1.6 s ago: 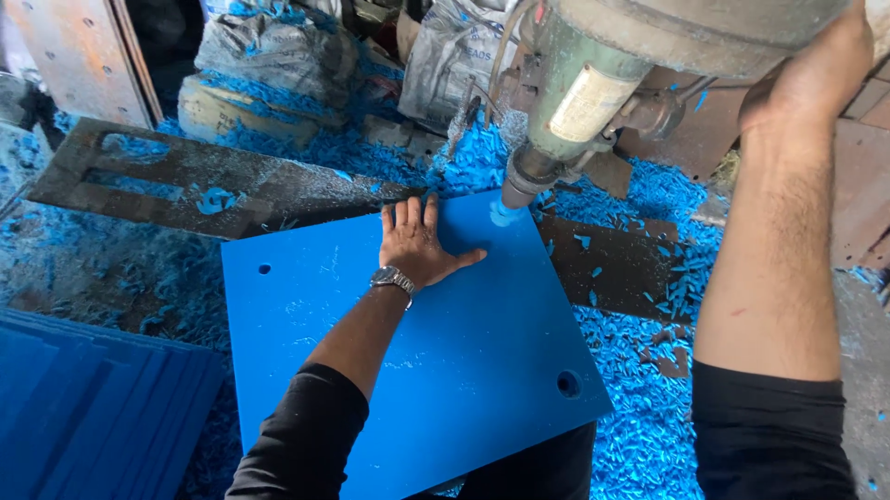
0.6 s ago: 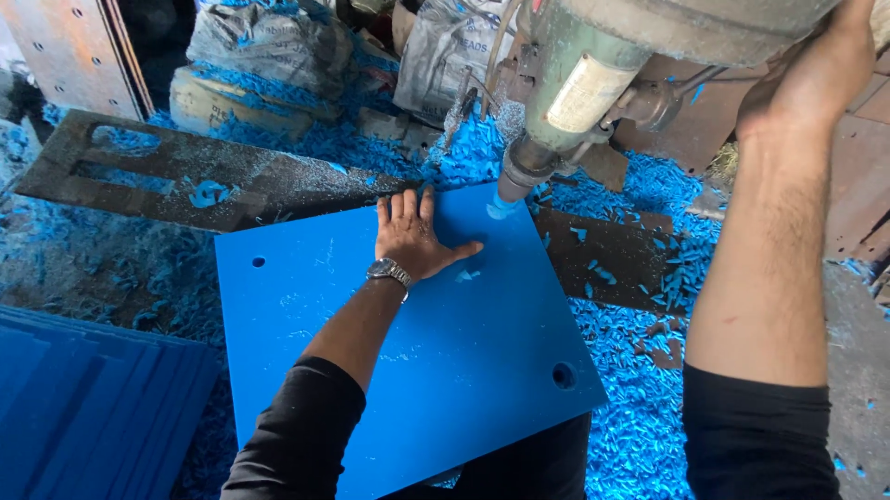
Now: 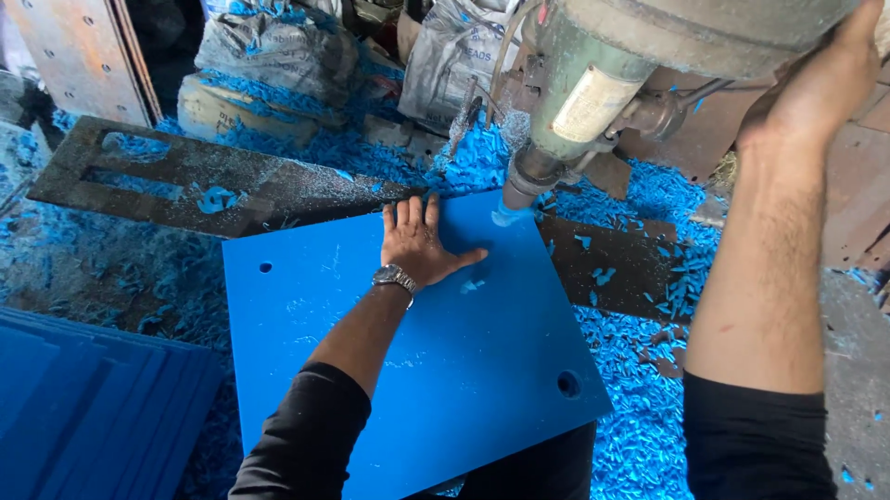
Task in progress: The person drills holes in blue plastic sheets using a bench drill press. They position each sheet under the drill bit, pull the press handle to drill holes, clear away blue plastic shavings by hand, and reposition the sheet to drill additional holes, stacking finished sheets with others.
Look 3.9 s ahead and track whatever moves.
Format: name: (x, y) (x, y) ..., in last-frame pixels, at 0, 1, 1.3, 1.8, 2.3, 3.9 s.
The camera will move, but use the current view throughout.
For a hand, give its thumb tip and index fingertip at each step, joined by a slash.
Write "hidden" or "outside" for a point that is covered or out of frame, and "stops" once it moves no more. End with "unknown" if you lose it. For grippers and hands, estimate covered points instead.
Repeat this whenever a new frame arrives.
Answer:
blue plastic sheet with corner holes: (412, 340) (416, 348) (413, 360) (411, 363) (406, 365) (398, 339)
metal drill press feed handle: (681, 103) (667, 130) (663, 109) stops
left hand: (484, 256)/(431, 196) (488, 264)/(439, 202) (492, 277)/(446, 206) (490, 279)/(446, 210) (490, 283)/(445, 214) (479, 254)/(441, 187)
right hand: (872, 8)/outside (638, 139)/(628, 152) (589, 257)/(585, 255) (520, 247)/(526, 245) (599, 236)/(588, 245) outside/(862, 49)

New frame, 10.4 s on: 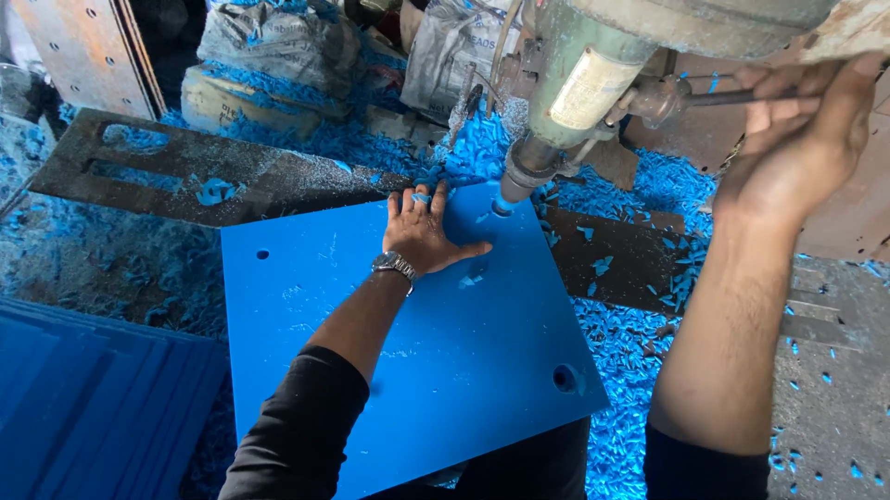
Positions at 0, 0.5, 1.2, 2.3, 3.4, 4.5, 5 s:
metal drill press feed handle: (687, 100) (686, 102) (689, 104) (679, 108) (678, 110) stops
right hand: (873, 79)/(811, 84) (865, 83)/(813, 97) (860, 107)/(803, 126) (844, 123)/(794, 134) (832, 153)/(776, 149) (806, 174)/(755, 169) (811, 184)/(764, 194)

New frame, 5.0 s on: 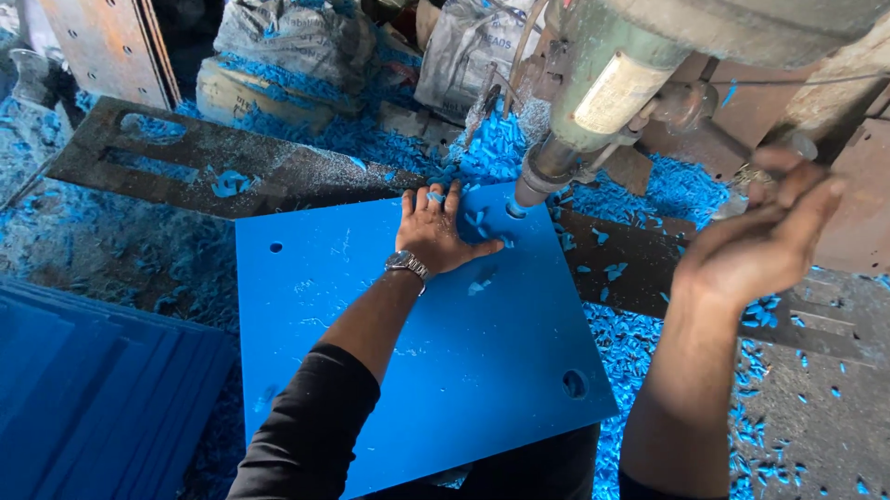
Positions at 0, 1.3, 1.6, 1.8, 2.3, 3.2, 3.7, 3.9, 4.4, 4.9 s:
blue plastic sheet with corner holes: (420, 331) (419, 328) (426, 337) (422, 337) (418, 384) (412, 441) stops
metal drill press feed handle: (702, 121) (701, 122) (711, 105) (695, 107) (686, 125) stops
left hand: (500, 247)/(453, 182) (501, 247)/(455, 181) (503, 253)/(456, 188) (502, 253)/(456, 187) (509, 310)/(469, 235) (528, 389)/(495, 303) (527, 384)/(498, 303) stops
right hand: (840, 198)/(790, 206) (800, 228)/(772, 228) (879, 58)/(879, 10) (836, 69)/(804, 53) (618, 275)/(610, 286) (560, 347)/(578, 350) (577, 309)/(585, 301) (565, 309)/(584, 322) (592, 331)/(589, 326) (569, 351)/(573, 352)

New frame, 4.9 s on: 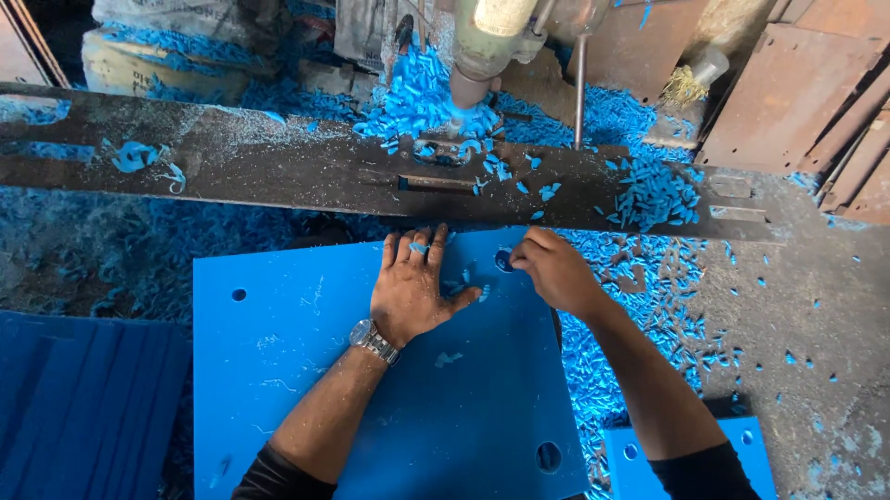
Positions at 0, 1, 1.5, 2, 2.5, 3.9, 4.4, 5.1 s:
blue plastic sheet with corner holes: (381, 381) (383, 380) (381, 379) (392, 377) (392, 376) (330, 366) (331, 355) (385, 323)
left hand: (477, 293)/(442, 229) (475, 292)/(443, 230) (452, 290)/(434, 238) (237, 421)/(205, 387) (189, 488)/(168, 461) (130, 313)/(138, 317) (156, 338)/(138, 313) (225, 282)/(197, 252)
right hand: (512, 263)/(516, 264) (508, 247)/(515, 244) (500, 274)/(500, 265) (510, 276)/(515, 263) (598, 261)/(592, 284) (506, 421)/(516, 393) (492, 462)/(510, 421) (536, 442)/(531, 404)

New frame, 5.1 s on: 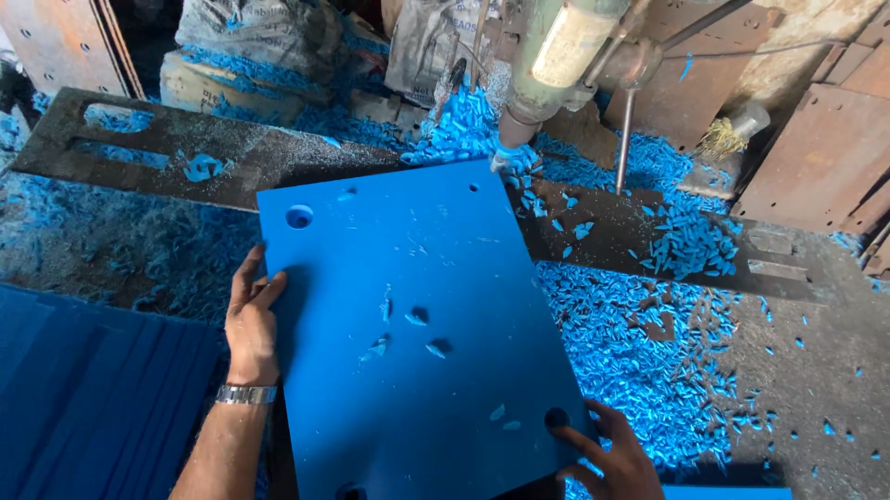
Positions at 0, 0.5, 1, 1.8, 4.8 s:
blue plastic sheet with corner holes: (414, 336) (417, 322) (425, 318) (431, 328) (442, 321)
left hand: (279, 279)/(256, 250) (288, 261)/(266, 228) (336, 216)/(314, 182) (470, 206)/(430, 153) (476, 207)/(435, 151)
right hand: (558, 472)/(555, 432) (551, 465)/(552, 424) (553, 463)/(554, 424) (589, 432)/(601, 408) unknown

